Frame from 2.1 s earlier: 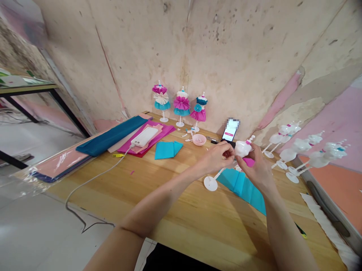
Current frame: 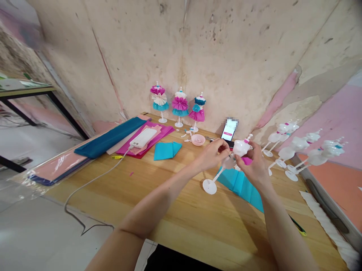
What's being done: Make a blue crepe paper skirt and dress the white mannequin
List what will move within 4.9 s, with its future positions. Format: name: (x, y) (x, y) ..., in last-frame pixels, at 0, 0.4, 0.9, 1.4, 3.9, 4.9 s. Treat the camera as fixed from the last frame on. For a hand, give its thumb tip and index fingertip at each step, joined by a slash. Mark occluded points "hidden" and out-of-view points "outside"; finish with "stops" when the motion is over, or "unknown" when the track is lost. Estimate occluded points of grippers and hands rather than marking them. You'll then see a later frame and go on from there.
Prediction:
white mannequin with pink collar and blue-pink waistband: (230, 161) (230, 162) (229, 169) (230, 165) (206, 128) (212, 152)
long turquoise crepe paper strip: (242, 186) (242, 186) (242, 186) (242, 186) (242, 186) (250, 199)
left hand: (230, 150)/(229, 152) (236, 153)/(232, 155) (232, 148)/(226, 150) (230, 148)/(233, 152) (207, 124)/(203, 118) (214, 169)/(214, 160)
right hand: (236, 156)/(246, 141) (237, 155)/(247, 141) (238, 157)/(239, 145) (239, 156)/(240, 146) (207, 145)/(204, 144) (223, 204)/(224, 185)

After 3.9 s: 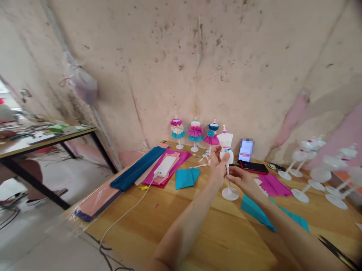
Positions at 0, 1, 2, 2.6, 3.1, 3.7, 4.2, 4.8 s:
white mannequin with pink collar and blue-pink waistband: (227, 157) (236, 179) (235, 163) stops
long turquoise crepe paper strip: (270, 216) (287, 234) (262, 242) (253, 224) (254, 216) (254, 210) stops
left hand: (228, 153)/(223, 146) (240, 197)/(238, 186) (234, 185)/(231, 175) (254, 226)/(254, 210) (249, 198)/(256, 193) (262, 266)/(253, 246) (260, 259)/(252, 249) (258, 254)/(250, 249)
right hand: (230, 172)/(226, 171) (259, 243)/(254, 217) outside/(265, 247) (263, 259)/(255, 231) (269, 259)/(258, 234) (280, 267)/(276, 259) (281, 266)/(276, 258) (281, 263)/(275, 256)

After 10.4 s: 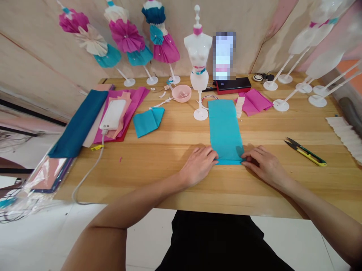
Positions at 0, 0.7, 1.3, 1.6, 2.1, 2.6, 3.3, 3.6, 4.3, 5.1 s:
left hand: (219, 162)/(216, 161) (219, 162)/(215, 161) (216, 161)/(213, 158) (222, 165)/(220, 158) (228, 171)/(225, 159) (223, 164)/(221, 163) (220, 163)/(218, 161) (215, 162)/(219, 160) (215, 163)/(215, 165) (216, 163)/(216, 163)
right hand: (245, 163)/(243, 159) (245, 163)/(246, 164) (247, 166)/(245, 167) (248, 166)/(247, 169) (246, 167)/(246, 169) (244, 166)/(243, 165) (243, 165)/(240, 162) (244, 166)/(240, 164) (244, 166)/(242, 165) (245, 124)/(245, 125)

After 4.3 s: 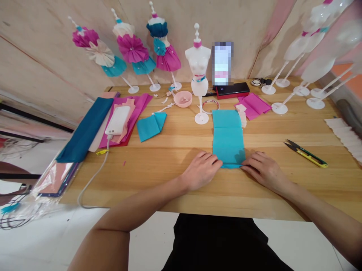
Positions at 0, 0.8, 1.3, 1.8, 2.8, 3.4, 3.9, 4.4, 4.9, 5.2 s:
long turquoise crepe paper strip: (228, 139) (228, 139) (222, 146) (223, 150) (228, 139) stops
right hand: (245, 168)/(243, 167) (244, 127)/(245, 128) (171, 98)/(172, 100) (182, 118)/(177, 115) (237, 170)/(237, 167) (243, 167)/(240, 167) (243, 165)/(244, 166) (243, 165)/(245, 166) (246, 166)/(245, 165) (246, 166)/(245, 166)

